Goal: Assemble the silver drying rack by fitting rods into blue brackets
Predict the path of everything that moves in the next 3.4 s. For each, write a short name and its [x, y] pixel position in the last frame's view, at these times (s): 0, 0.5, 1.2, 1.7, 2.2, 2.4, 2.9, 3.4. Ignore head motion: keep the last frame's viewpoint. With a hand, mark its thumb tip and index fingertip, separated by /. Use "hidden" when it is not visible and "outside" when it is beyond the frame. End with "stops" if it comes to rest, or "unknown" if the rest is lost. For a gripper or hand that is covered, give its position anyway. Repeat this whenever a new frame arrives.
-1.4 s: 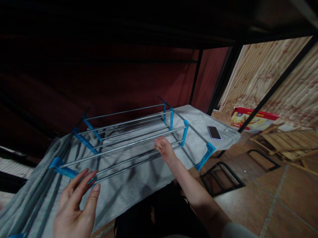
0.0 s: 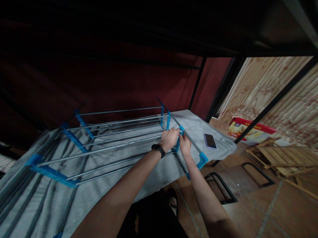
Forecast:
silver drying rack with blue brackets: [130, 141] [129, 141] [128, 141] [128, 141] [129, 141] [129, 141] [126, 143] [123, 146]
silver metal rod: [130, 141] [128, 143] [127, 143] [127, 143] [128, 143] [128, 143] [126, 144] [124, 145]
left hand: [178, 134]/[180, 133] [176, 134]/[177, 134] [173, 134]/[176, 134] [175, 134]/[175, 134] [175, 134]/[175, 134] [175, 134]/[176, 134] [171, 137]/[168, 136] [171, 136]/[169, 137]
right hand: [180, 134]/[179, 134] [179, 134]/[178, 135] [178, 133]/[177, 134] [178, 134]/[176, 135] [178, 134]/[176, 134] [178, 134]/[176, 134] [178, 134]/[179, 128] [181, 132]/[180, 130]

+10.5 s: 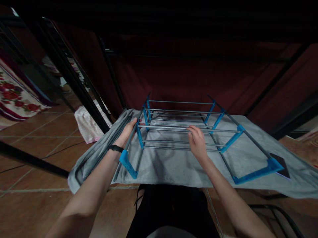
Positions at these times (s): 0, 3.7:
right hand: [190, 135]/[186, 130] [264, 171]/[255, 174]

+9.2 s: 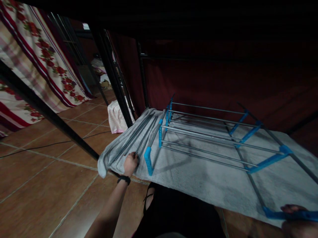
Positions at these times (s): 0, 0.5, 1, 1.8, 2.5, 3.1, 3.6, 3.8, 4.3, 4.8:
silver metal rod: hidden hidden hidden hidden hidden hidden [138, 137] [133, 122] [178, 120] [210, 159]
left hand: [135, 156]/[136, 153] [135, 157]/[136, 153] [137, 153]/[137, 152] [125, 151]/[125, 146] [126, 159]/[126, 153] [136, 159]/[136, 155] [132, 156]/[134, 157] [129, 155]/[131, 157] [150, 185]/[153, 179] [170, 191]/[171, 185]

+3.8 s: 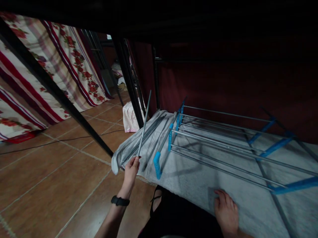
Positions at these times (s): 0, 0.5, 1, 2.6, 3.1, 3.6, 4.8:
silver metal rod: [145, 124] [189, 126] [224, 172] [215, 186] [214, 177] [215, 173] [214, 166]
left hand: [140, 157]/[141, 158] [158, 191]/[161, 185] [178, 200]/[180, 193] [170, 194]/[174, 186] [180, 183]/[183, 175] [182, 177]/[184, 169] [183, 167]/[183, 162]
right hand: [218, 200]/[215, 193] [219, 195]/[215, 189] [231, 172]/[216, 170] [256, 182]/[255, 182] [259, 175]/[261, 175] [262, 172]/[264, 173] [260, 171]/[262, 170]

